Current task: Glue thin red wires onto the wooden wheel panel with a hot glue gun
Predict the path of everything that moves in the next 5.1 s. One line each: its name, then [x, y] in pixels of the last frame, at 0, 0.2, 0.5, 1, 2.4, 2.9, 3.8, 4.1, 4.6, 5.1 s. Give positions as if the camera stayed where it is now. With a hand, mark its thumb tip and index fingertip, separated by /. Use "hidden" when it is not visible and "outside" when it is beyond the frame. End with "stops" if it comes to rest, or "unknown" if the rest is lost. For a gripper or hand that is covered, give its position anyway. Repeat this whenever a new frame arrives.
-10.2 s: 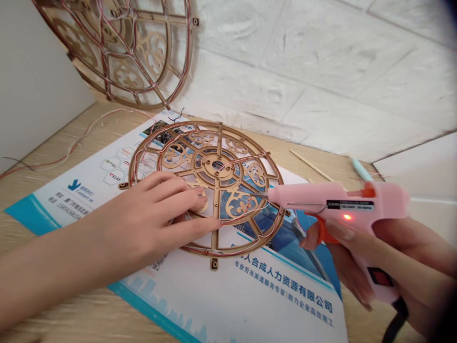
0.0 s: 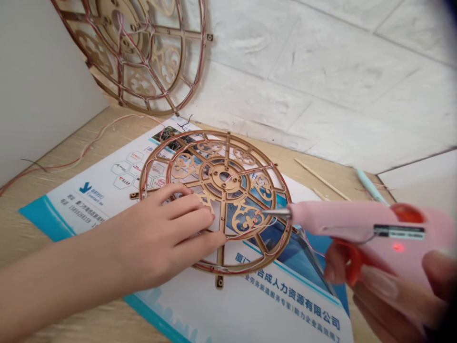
pink hot glue gun: hidden [419, 206] [375, 199] [394, 204] [369, 233] [327, 160] [306, 232] [313, 243] [304, 239] [306, 241]
left hand: [196, 233]/[221, 238] [198, 231]/[223, 235] [190, 226]/[216, 228] [161, 212]/[217, 215] unknown

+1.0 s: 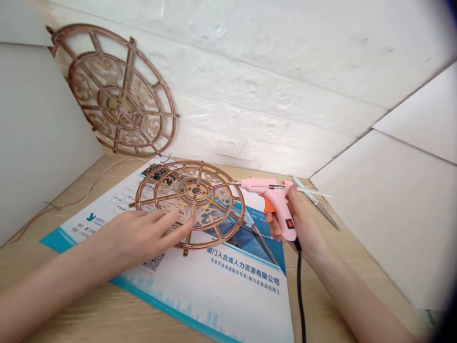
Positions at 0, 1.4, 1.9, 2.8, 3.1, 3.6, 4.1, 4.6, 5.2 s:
pink hot glue gun: [276, 195] [256, 209] [218, 180] [226, 212] [230, 217] [231, 218] [233, 219] [229, 212] [233, 219]
left hand: [153, 223]/[192, 221] [282, 238]/[263, 249] [245, 203]/[223, 213] [241, 215]/[230, 244] [247, 221]/[230, 256] [248, 225]/[229, 255] [247, 227]/[232, 262] [242, 216]/[231, 245] [246, 223]/[234, 258]
right hand: [286, 179]/[267, 218] [269, 201]/[248, 197] [286, 229]/[261, 187] [264, 236]/[254, 232] [261, 236]/[246, 228] [262, 229]/[252, 252] [260, 226]/[266, 255] [261, 242]/[256, 228] [260, 234]/[253, 239]

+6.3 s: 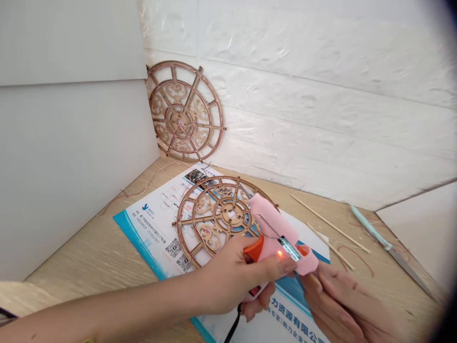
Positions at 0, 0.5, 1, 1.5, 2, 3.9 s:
pink hot glue gun: [278, 245] [280, 247] [278, 245] [269, 230] [290, 249] [306, 262]
left hand: [298, 258]/[273, 291] [299, 259]/[271, 298] [301, 256]/[270, 298] [284, 244]/[275, 284] [301, 268]/[276, 286] [290, 263]/[295, 282]
right hand: [313, 261]/[324, 307] [312, 259]/[317, 300] [316, 256]/[311, 287] [291, 259]/[280, 265] unknown

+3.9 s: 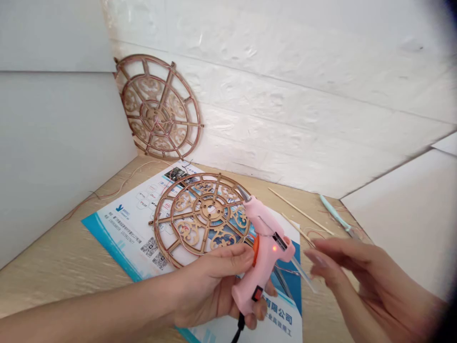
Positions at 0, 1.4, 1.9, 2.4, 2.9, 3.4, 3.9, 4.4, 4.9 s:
pink hot glue gun: [270, 246] [282, 285] [282, 270] [257, 229] [269, 237] [298, 223] [307, 231] [298, 234] [293, 233]
left hand: [255, 248]/[261, 265] [272, 290]/[279, 299] [264, 274]/[285, 293] [244, 228]/[269, 258] [255, 245]/[261, 252] [257, 247]/[253, 251] [265, 328]/outside outside/[245, 341] outside
right hand: [308, 255]/[308, 254] [307, 282]/[286, 270] unknown

